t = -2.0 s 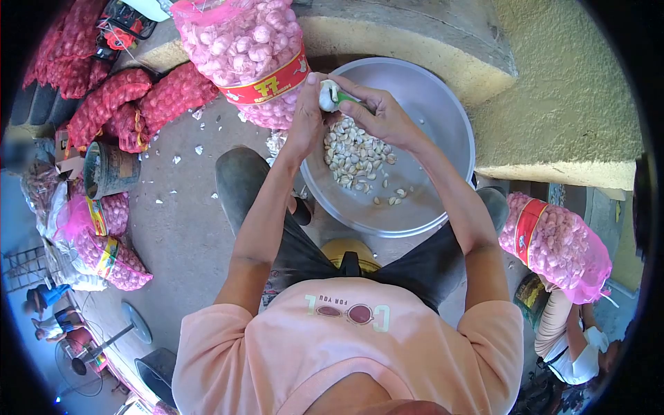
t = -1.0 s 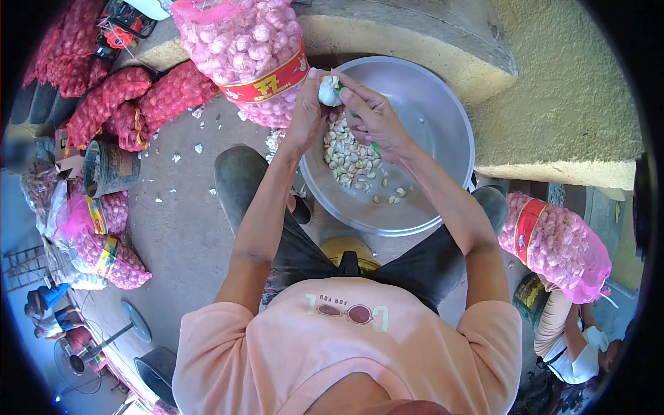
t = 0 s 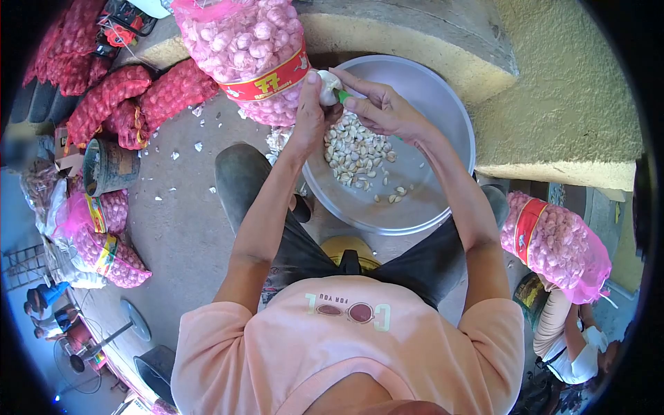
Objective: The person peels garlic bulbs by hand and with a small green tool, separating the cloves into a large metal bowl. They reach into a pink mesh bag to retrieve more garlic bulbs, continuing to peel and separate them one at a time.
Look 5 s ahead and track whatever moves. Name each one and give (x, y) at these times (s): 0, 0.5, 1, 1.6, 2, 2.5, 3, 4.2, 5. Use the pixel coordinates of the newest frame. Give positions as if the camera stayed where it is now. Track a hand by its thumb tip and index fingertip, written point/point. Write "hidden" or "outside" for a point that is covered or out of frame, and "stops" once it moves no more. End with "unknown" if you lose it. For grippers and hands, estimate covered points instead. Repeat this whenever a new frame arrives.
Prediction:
white garlic bulb: (328, 88) (329, 93) (335, 91) (333, 93) (336, 96) (337, 96) (348, 95) (338, 81) (340, 87)
small green knife: (343, 96) (350, 102) (355, 98) (351, 103) (362, 103) (363, 102) (378, 86) (372, 74) (354, 93)
left hand: (310, 72)/(335, 88) (322, 67)/(338, 93) (323, 70)/(353, 88) (323, 72)/(340, 98) (332, 70)/(342, 102) (330, 74)/(345, 103) (339, 74)/(367, 93) (329, 71)/(341, 73) (326, 73)/(351, 87)
right hand: (347, 100)/(332, 71) (350, 107)/(335, 77) (358, 102)/(339, 78) (351, 109)/(338, 76) (356, 109)/(340, 80) (360, 112)/(345, 84) (354, 90)/(351, 85) (347, 63)/(338, 70) (354, 98)/(351, 75)

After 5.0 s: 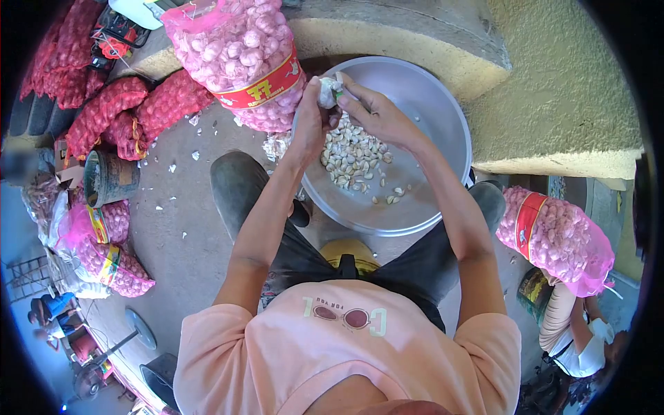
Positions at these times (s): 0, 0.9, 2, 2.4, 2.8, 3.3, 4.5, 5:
white garlic bulb: (328, 91) (333, 90) (334, 91) (338, 90) (346, 98) (337, 97) (330, 87) (328, 87)
small green knife: (341, 96) (348, 94) (350, 94) (382, 90) (377, 89) (380, 94) (355, 86) (354, 106)
left hand: (313, 78)/(339, 91) (335, 83)/(344, 81) (332, 84)/(348, 93) (332, 84)/(355, 89) (355, 95)/(355, 94) (347, 98)/(343, 89) (310, 79)/(334, 78) (313, 79)/(338, 78)
right hand: (341, 102)/(339, 78) (350, 99)/(342, 84) (354, 96)/(341, 86) (354, 94)/(354, 79) (356, 87)/(350, 92) (372, 70)/(366, 78) (355, 93)/(355, 85) (344, 110)/(343, 75)

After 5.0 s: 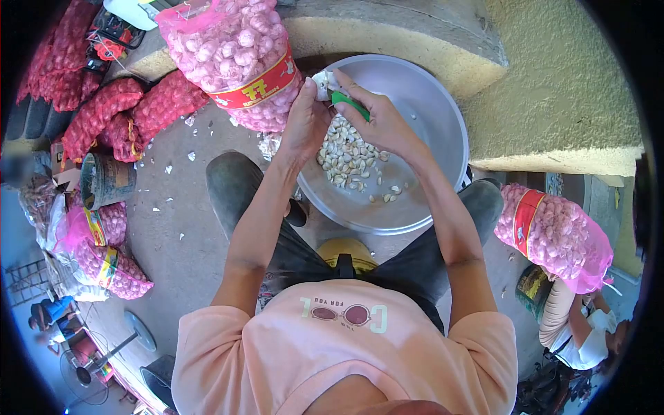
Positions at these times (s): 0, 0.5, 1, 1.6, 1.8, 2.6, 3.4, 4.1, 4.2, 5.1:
white garlic bulb: (324, 86) (324, 86) (326, 86) (330, 86) (330, 87) (288, 78) (245, 84) (231, 91) stops
small green knife: (350, 105) (353, 102) (355, 100) (370, 97) (373, 100) hidden (266, 74) (240, 86) (243, 85) (255, 70)
left hand: (308, 78)/(333, 77) (310, 78)/(334, 77) (314, 81)/(335, 77) (313, 81)/(331, 73) (319, 83)/(331, 73) (277, 76)/(289, 67) (237, 85)/(241, 77) (226, 91)/(224, 81) (225, 92)/(223, 81) (225, 96)/(223, 88)
right hand: (340, 109)/(339, 74) (344, 104)/(339, 75) (348, 99)/(338, 76) (362, 80)/(351, 65) (359, 82)/(354, 64) (272, 109)/(270, 101) (265, 78)/(262, 77) (240, 89)/(234, 79) (242, 88)/(237, 80) (237, 76)/(243, 82)

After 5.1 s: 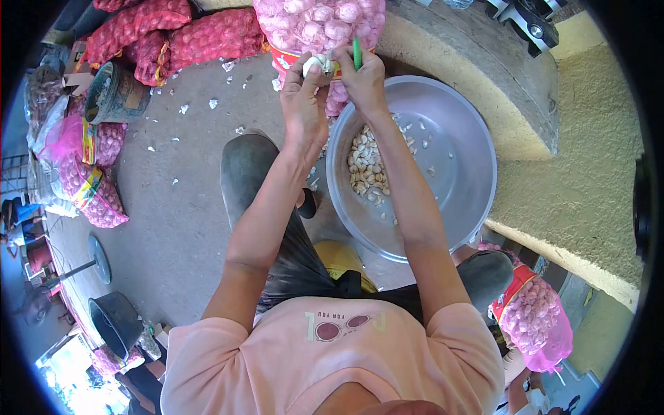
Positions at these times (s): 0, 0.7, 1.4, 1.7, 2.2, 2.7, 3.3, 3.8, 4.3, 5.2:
white garlic bulb: (319, 68) (306, 67) (309, 63) (309, 62) (310, 60) (315, 68) (304, 65) stops
small green knife: (357, 54) (343, 61) (327, 70) (327, 67) (342, 81) (351, 47) (326, 112) (319, 72) (333, 74) hidden
left hand: (314, 66)/(311, 55) (298, 66)/(302, 59) (305, 62)/(301, 52) (308, 60)/(300, 49) (305, 61)/(299, 49) (307, 62)/(308, 53) (286, 64)/(294, 57) stops
right hand: (335, 50)/(335, 59) (328, 81)/(325, 80) (330, 66)/(319, 56) (332, 63)/(319, 54) (338, 55)/(319, 55) (322, 48)/(322, 49) (316, 121)/(324, 117) (323, 71)/(319, 51) (318, 71)/(317, 49) (326, 58)/(316, 53)

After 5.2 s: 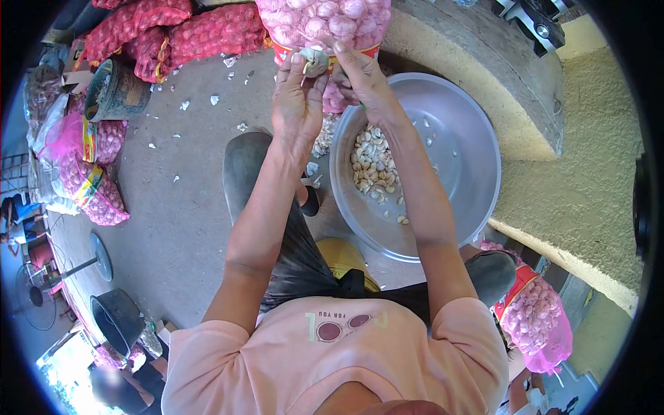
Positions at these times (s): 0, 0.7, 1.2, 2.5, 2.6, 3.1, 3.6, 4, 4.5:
white garlic bulb: (313, 61) (309, 60) (303, 58) (311, 55) (309, 55) (307, 57) (308, 61) (298, 60) (301, 59)
small green knife: hidden (330, 95) hidden (341, 63) (345, 63) (346, 56) (342, 40) (328, 82) hidden
left hand: (294, 57)/(300, 52) (289, 63)/(295, 53) (284, 60)/(292, 53) (294, 56)/(297, 50) (294, 56)/(296, 50) (302, 58)/(296, 52) (294, 59)/(296, 55) (280, 61)/(285, 54) (285, 59)/(288, 51)
right hand: (331, 55)/(321, 50) (323, 97)/(327, 96) (341, 70)/(332, 70) (323, 58)/(325, 36) (320, 65)/(328, 40) (327, 59)/(335, 54) (323, 48)/(329, 52) (318, 91)/(327, 89) (337, 56)/(331, 53)

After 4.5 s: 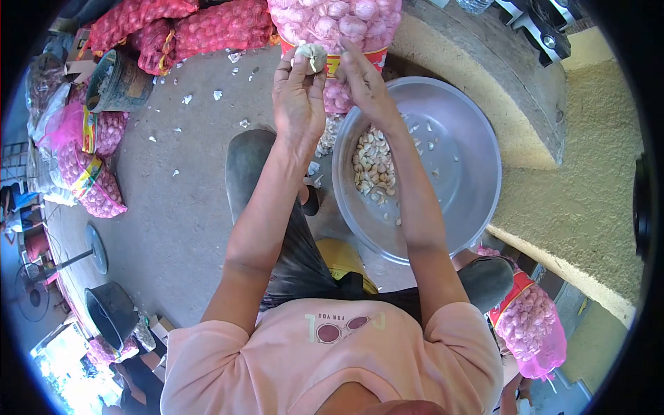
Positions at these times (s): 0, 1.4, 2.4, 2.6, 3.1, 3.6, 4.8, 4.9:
small green knife: hidden (333, 51) (357, 41) (350, 63) (334, 105) (333, 70) (325, 72) (324, 69)
right hand: (348, 57)/(342, 53) (332, 55)/(323, 40) (338, 45)/(345, 48) (337, 67)/(340, 70) (326, 112)/(333, 111) (340, 64)/(325, 60) (332, 70)/(316, 59) (330, 68)/(317, 53)

